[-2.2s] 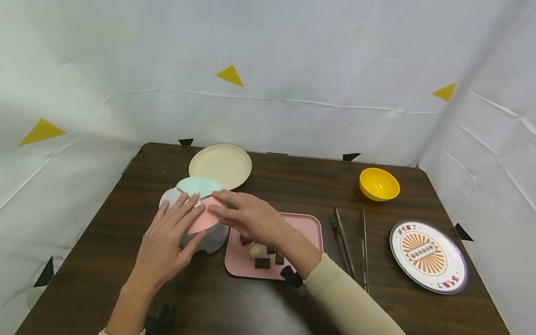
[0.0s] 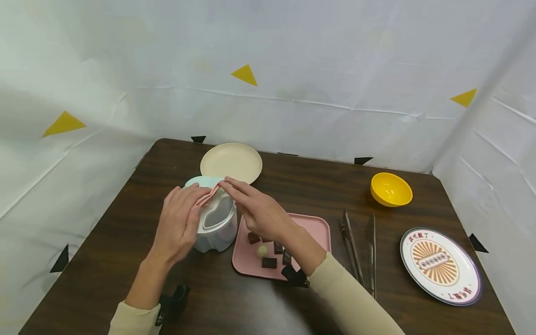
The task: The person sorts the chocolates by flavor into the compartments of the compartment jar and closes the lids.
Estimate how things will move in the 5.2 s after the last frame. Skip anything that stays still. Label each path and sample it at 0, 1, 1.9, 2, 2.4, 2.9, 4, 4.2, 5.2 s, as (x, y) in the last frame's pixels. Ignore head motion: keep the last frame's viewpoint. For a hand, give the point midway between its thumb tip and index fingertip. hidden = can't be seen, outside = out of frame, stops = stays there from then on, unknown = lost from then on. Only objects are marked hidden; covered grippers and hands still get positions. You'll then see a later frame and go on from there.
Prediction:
metal tongs: (362, 256) (362, 256) (362, 256) (365, 256) (364, 256) (368, 255) (338, 261) stops
right hand: (233, 193) (250, 194) (366, 242) (362, 245) (360, 249) (366, 252) (341, 260) stops

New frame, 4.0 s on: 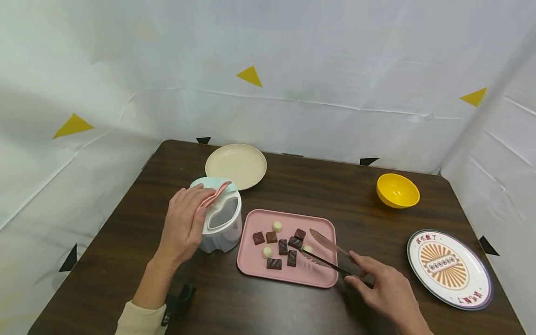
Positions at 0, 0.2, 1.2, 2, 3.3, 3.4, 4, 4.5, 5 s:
metal tongs: (343, 262) (341, 264) (342, 262) (316, 239) (267, 223) (269, 224) (303, 223) (306, 231) (307, 234)
round white chocolate: (307, 250) (307, 250) (308, 244) (277, 221) (228, 235) stops
right hand: (346, 262) (342, 263) (344, 261) (320, 239) (271, 221) (272, 222) (302, 221) (306, 228) (305, 232)

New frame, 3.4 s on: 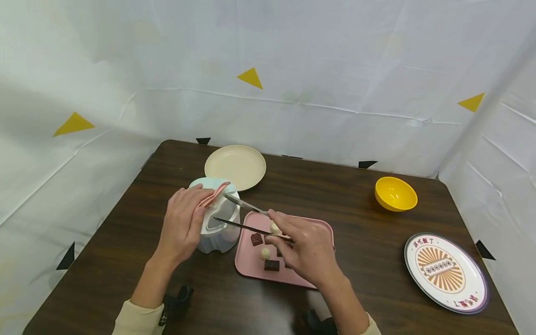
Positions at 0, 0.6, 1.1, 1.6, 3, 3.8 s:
metal tongs: (266, 224) (301, 224) (304, 233) (304, 236) (288, 222) (265, 223)
round white chocolate: (275, 227) (275, 227) (275, 227) (275, 225) (253, 205) (227, 208)
right hand: (270, 223) (300, 222) (304, 229) (302, 233) (293, 223) (269, 224)

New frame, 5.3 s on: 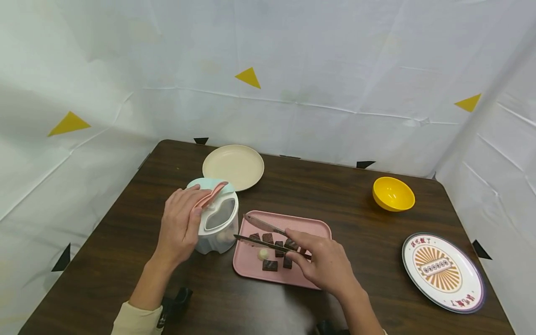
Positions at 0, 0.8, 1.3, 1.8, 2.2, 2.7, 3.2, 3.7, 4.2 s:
metal tongs: (286, 242) (292, 255) (293, 254) (292, 239) (276, 229) (259, 226) (261, 225) (283, 229) (333, 242)
round white chocolate: (263, 254) (263, 254) (264, 249) (260, 227) (241, 215) (224, 211) hidden hidden hidden
right hand: (287, 240) (292, 251) (293, 251) (295, 238) (281, 229) (265, 227) (268, 225) (289, 224) (335, 239)

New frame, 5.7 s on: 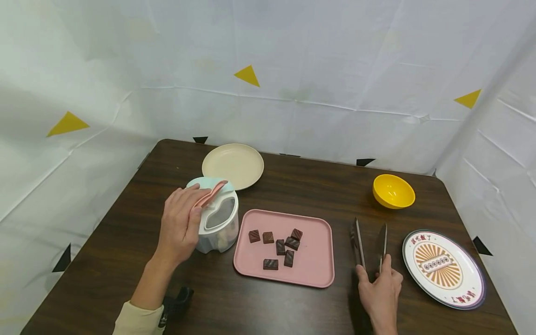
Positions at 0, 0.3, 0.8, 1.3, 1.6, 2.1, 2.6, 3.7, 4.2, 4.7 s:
right hand: (373, 257) (374, 251) (319, 224) (257, 210) (242, 205) (228, 209) (230, 212) (229, 214) stops

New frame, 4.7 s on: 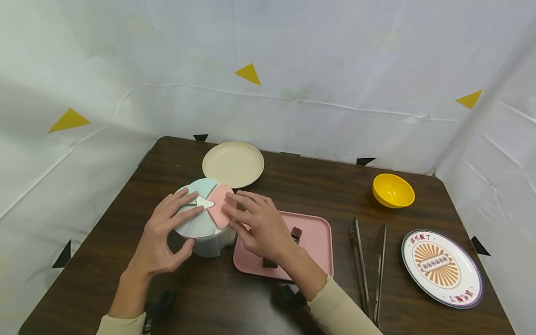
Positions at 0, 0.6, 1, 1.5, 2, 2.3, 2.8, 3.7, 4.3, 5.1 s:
left hand: (204, 222) (206, 224) (203, 225) (210, 225) (212, 223) (210, 217) (203, 205) (208, 201) (209, 202) unknown
right hand: (229, 214) (224, 221) (228, 216) (234, 210) (236, 208) (235, 205) (236, 201) (239, 197) (254, 199) (362, 232)

